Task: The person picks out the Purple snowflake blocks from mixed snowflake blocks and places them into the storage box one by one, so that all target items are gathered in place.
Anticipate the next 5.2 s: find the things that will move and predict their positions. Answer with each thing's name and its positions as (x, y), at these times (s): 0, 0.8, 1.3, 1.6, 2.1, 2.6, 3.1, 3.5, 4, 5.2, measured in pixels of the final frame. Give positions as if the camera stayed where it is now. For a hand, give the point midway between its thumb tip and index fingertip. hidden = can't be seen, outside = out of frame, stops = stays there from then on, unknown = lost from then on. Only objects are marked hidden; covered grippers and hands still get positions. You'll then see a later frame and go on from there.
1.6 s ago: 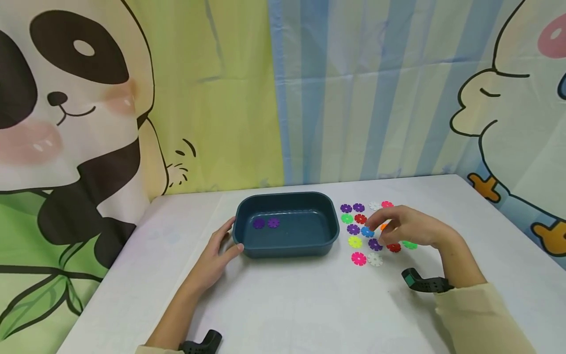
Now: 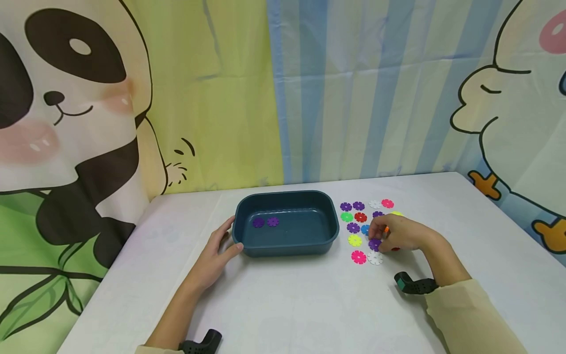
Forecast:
purple snowflake block: (374, 244) (375, 243) (375, 241) (373, 239) (371, 212) (361, 203) (352, 203) (346, 205) (338, 205) (311, 202)
right hand: (374, 248) (375, 246) (372, 242) (371, 238) (370, 212) (360, 200) (351, 200) (346, 203) (337, 203) (311, 201)

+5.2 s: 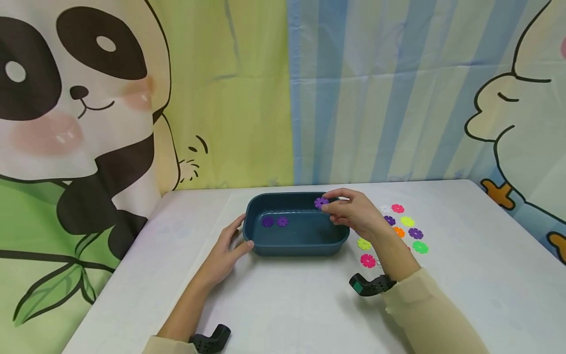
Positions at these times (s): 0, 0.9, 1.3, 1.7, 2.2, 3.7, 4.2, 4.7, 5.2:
purple snowflake block: (322, 204) (305, 204) (302, 205) (301, 210) (299, 215) (296, 220) stops
right hand: (322, 202) (304, 203) (301, 205) (298, 210) (297, 216) (297, 220) (301, 212) (314, 208) (331, 202)

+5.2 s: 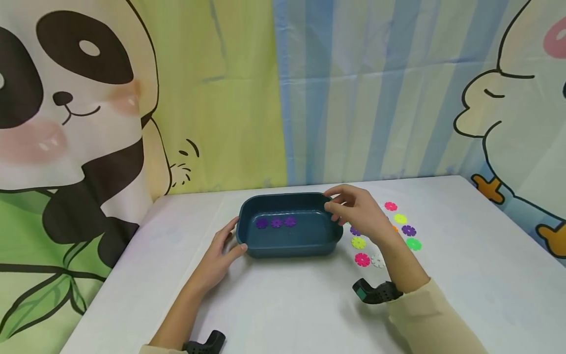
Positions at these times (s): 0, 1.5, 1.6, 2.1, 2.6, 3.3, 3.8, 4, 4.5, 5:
right hand: (323, 202) (388, 174) (392, 175) (400, 192) (407, 215) (409, 231) (407, 231) (407, 231) (407, 228) (409, 223)

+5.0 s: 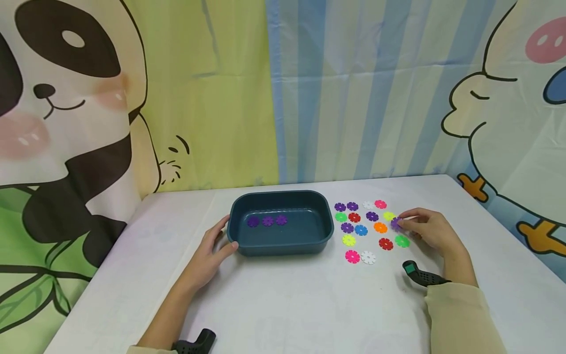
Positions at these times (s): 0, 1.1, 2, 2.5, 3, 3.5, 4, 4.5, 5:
purple snowflake block: (397, 224) (399, 210) (397, 191) (383, 186) (375, 185) (367, 184) (353, 184) (333, 187) (315, 192)
right hand: (398, 221) (403, 208) (400, 190) (387, 184) (379, 182) (371, 182) (356, 181) (336, 184) (317, 188)

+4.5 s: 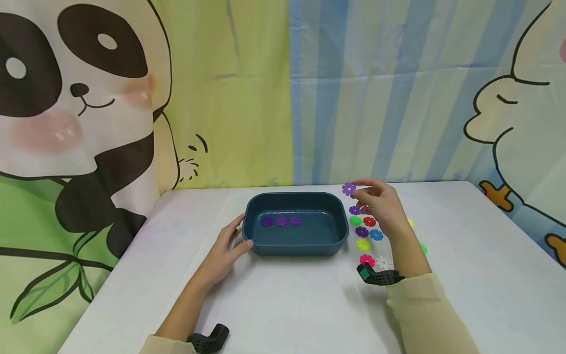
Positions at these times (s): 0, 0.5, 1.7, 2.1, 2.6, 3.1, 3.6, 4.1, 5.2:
purple snowflake block: (348, 189) (330, 193) (306, 214) (308, 218) stops
right hand: (352, 187) (332, 190) (308, 212) (310, 215) (305, 216) (303, 213) (312, 211) (323, 213) (353, 212)

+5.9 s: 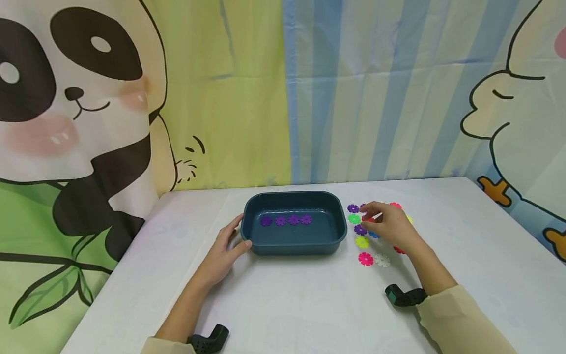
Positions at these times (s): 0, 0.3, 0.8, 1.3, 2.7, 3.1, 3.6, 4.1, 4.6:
purple snowflake block: (361, 229) (361, 229) (359, 228) (359, 229) (353, 231) (354, 230) (352, 230) (353, 223) (358, 204)
right hand: (360, 218) (358, 223) (355, 229) (356, 231) (355, 232) (353, 232) (353, 231) (353, 222) (358, 204)

